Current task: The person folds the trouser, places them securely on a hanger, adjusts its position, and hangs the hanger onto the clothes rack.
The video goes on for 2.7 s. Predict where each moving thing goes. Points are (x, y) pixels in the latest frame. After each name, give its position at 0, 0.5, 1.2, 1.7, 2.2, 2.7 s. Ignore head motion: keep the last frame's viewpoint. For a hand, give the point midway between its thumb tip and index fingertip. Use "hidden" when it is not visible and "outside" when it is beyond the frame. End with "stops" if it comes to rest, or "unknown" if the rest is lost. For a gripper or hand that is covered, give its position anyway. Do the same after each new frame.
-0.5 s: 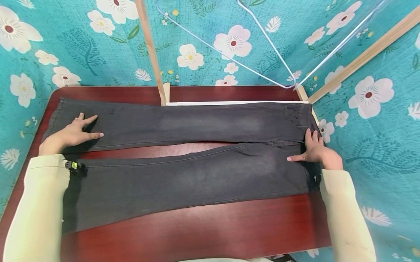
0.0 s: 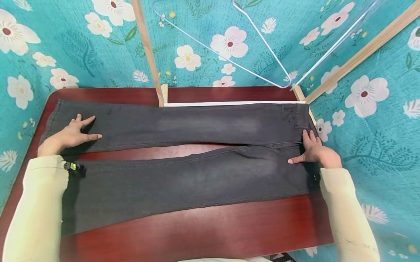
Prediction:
right hand: (298, 143) (246, 157) (219, 172) (215, 169) (217, 169) (249, 151)

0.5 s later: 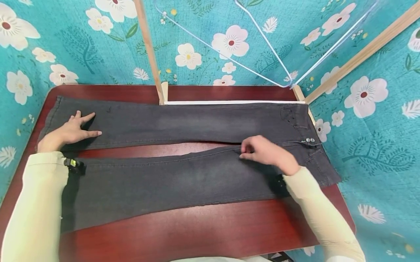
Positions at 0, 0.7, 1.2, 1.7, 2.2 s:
right hand: (246, 156) (219, 171) (215, 168) (217, 167) (249, 150)

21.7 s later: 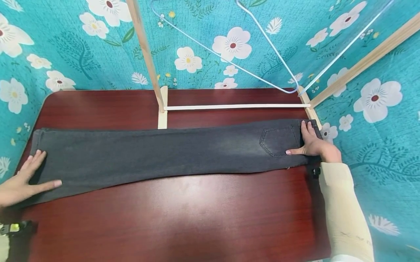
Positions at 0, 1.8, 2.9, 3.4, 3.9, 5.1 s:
dark grey trousers: (182, 152) (180, 152) (192, 152) (201, 151) (209, 153) (210, 151)
left hand: (50, 165) (39, 155) (98, 124) (122, 123) (145, 119) (189, 119)
right hand: (300, 136) (291, 131) (243, 117) (225, 114) (202, 113) (186, 113)

